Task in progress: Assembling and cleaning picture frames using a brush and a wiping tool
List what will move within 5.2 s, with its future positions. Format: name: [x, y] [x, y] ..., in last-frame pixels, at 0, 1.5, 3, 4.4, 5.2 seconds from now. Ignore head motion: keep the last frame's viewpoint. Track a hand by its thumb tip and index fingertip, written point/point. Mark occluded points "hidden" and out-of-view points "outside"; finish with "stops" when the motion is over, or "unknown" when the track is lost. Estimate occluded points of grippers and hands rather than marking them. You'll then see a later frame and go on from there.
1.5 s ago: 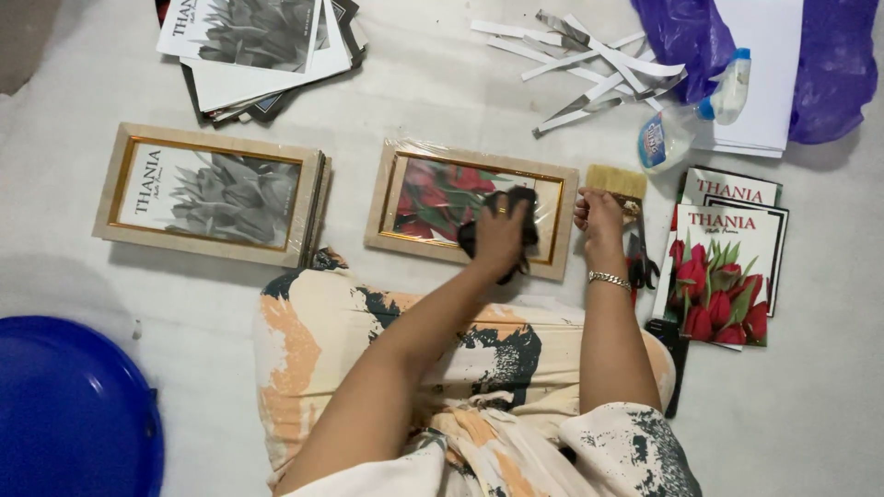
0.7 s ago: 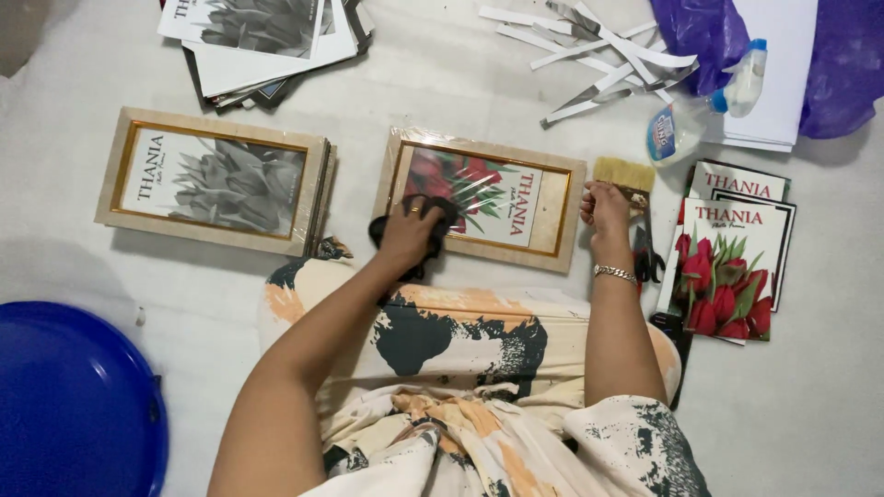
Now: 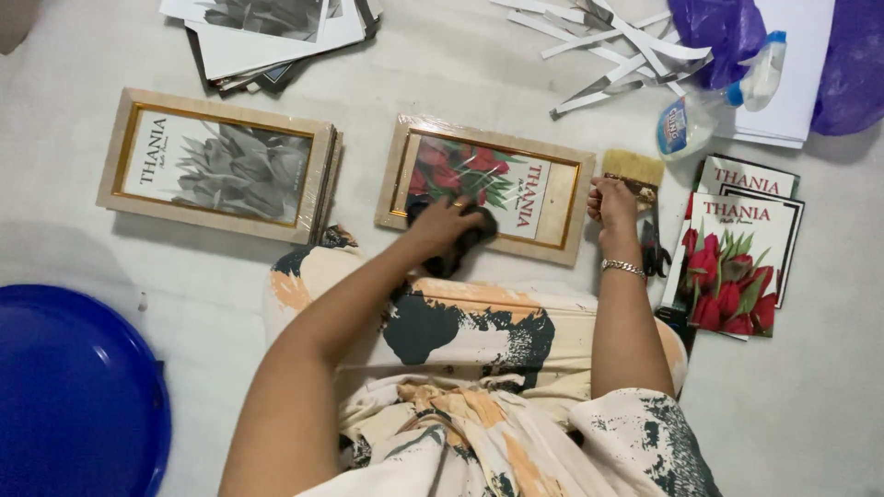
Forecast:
beige picture frame with red tulip print: [485, 189] [476, 199] [491, 201] [503, 194] [506, 186]
black wiping cloth: [450, 235] [474, 241] [411, 238] [385, 173] [382, 167]
left hand: [453, 242]/[481, 219] [482, 246]/[505, 223] [408, 256]/[430, 218] [382, 159]/[385, 149] [419, 208]/[399, 184]
right hand: [602, 183]/[594, 180] [588, 188]/[583, 185] [589, 192]/[583, 190] [601, 197]/[596, 196] [584, 219]/[601, 219]

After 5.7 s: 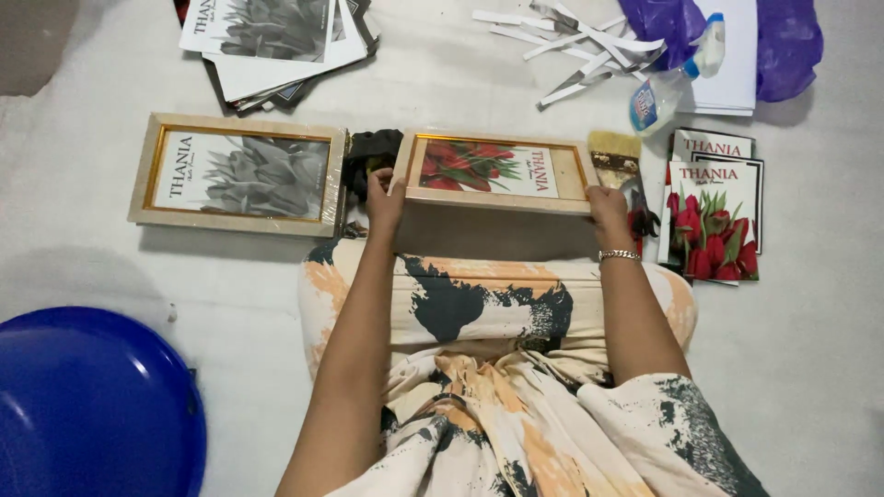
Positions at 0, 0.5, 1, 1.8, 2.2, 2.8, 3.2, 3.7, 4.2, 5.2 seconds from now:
beige picture frame with red tulip print: [496, 174] [497, 184] [506, 148] [501, 153] [493, 170] stops
wide paintbrush with green-tipped handle: [616, 168] [616, 168] [616, 168] [616, 168] [616, 168] [616, 168] [606, 160] [630, 165] [595, 144] [583, 106]
left hand: [404, 178]/[390, 170] [390, 181]/[395, 178] [398, 162]/[390, 147] [406, 161]/[409, 169] [410, 172]/[408, 184] [408, 191]/[395, 174] [406, 190]/[389, 178] [410, 196]/[394, 186] [413, 200]/[398, 186] [419, 204]/[402, 190]
right hand: [585, 191]/[587, 191] [595, 185]/[603, 185] [613, 163]/[603, 166] [583, 177]/[595, 186] [561, 191]/[575, 198] [599, 202]/[612, 198] [595, 220]/[611, 198] [645, 172]/[675, 160] [596, 186]/[591, 178] [585, 130]/[590, 125]

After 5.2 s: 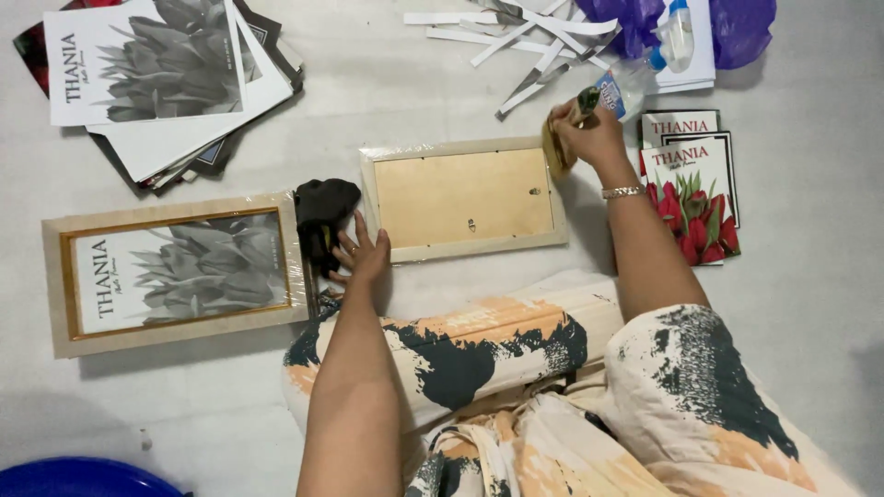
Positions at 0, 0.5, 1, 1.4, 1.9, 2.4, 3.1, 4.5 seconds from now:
wide paintbrush with green-tipped handle: [569, 128] [550, 144] [393, 154] [497, 141] [366, 163] [406, 227] [389, 169] [388, 212]
right hand: [553, 125]/[556, 116] [544, 149]/[550, 144] [410, 169]/[407, 155] [496, 159]/[504, 150] [391, 173]/[377, 162] [413, 215]/[413, 208] [390, 160]/[397, 157] [384, 219]/[384, 204]

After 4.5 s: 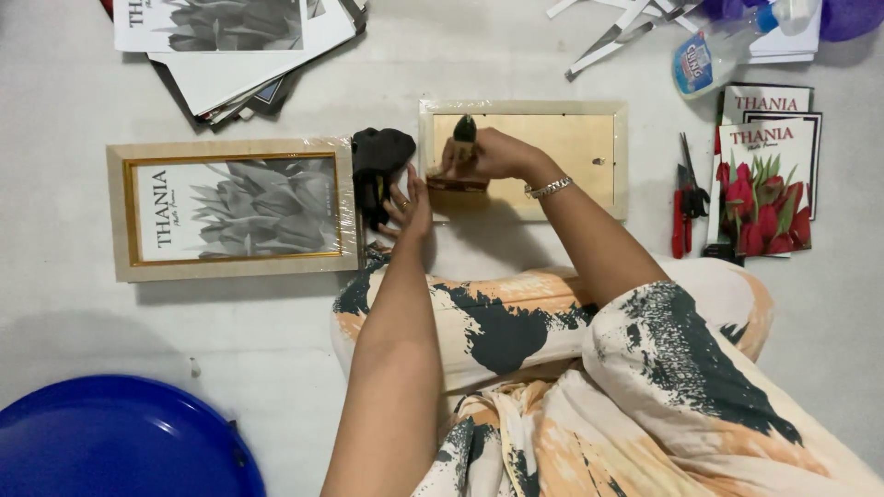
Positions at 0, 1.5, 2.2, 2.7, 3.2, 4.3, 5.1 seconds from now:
wide paintbrush with green-tipped handle: [460, 168] [501, 166] [575, 118] [604, 131] [619, 140] [655, 71] [521, 96]
right hand: [444, 178]/[443, 163] [493, 172]/[490, 165] [565, 127]/[572, 114] [599, 140]/[598, 127] [616, 145]/[616, 138] [640, 77]/[649, 64] [525, 113]/[529, 102]

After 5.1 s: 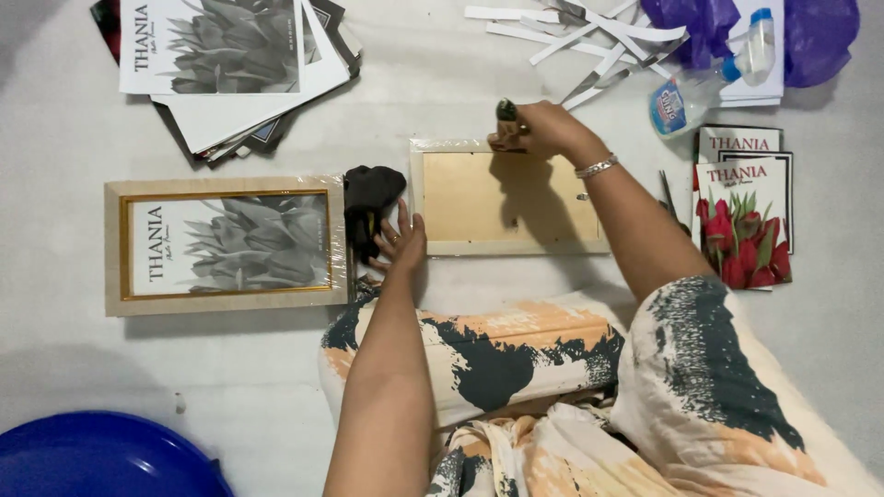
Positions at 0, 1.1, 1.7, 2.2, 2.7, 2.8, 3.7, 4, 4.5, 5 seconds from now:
wide paintbrush with green-tipped handle: [507, 131] [459, 91] [523, 209] [616, 216] [556, 196] [548, 208] [491, 144] [462, 176] [451, 208] [509, 133]
right hand: [511, 147]/[515, 136] [448, 99]/[455, 90] [517, 220]/[515, 202] [611, 222]/[609, 207] [562, 199]/[553, 182] [550, 211]/[542, 202] [490, 141]/[489, 125] [459, 179]/[456, 165] [447, 215]/[444, 204] [497, 135]/[505, 118]

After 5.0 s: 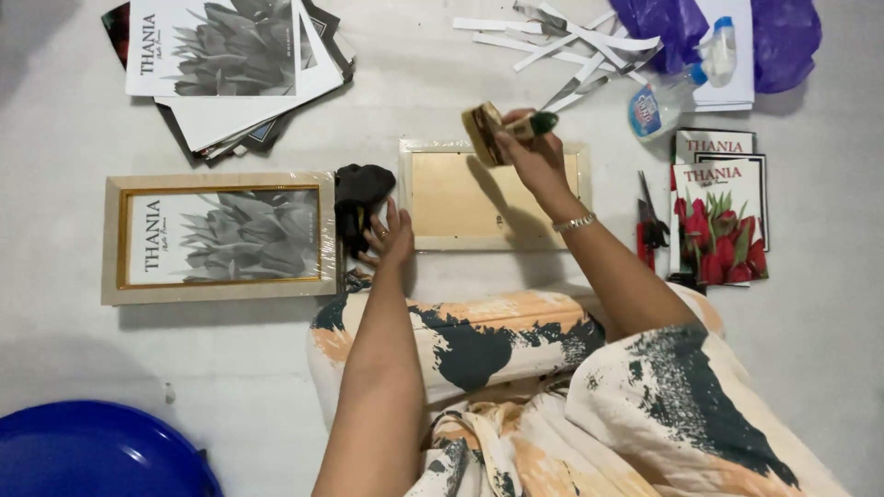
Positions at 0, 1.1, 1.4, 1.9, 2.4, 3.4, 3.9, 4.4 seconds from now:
wide paintbrush with green-tipped handle: [503, 133] [595, 194] [584, 190] [426, 193] [574, 188] [543, 111] [381, 118] [425, 135]
left hand: [402, 210]/[389, 200] [599, 200]/[590, 185] [574, 200]/[579, 179] [414, 207]/[418, 179] [583, 186]/[574, 175] [555, 117]/[537, 112] [396, 102]/[375, 104] [434, 133]/[422, 121]
right hand: [491, 134]/[498, 119] [654, 156]/[658, 145] [648, 156]/[648, 147] [640, 157]/[637, 149] [650, 157]/[649, 148] [642, 159]/[641, 150] [640, 161]/[638, 152] [638, 165]/[635, 157]

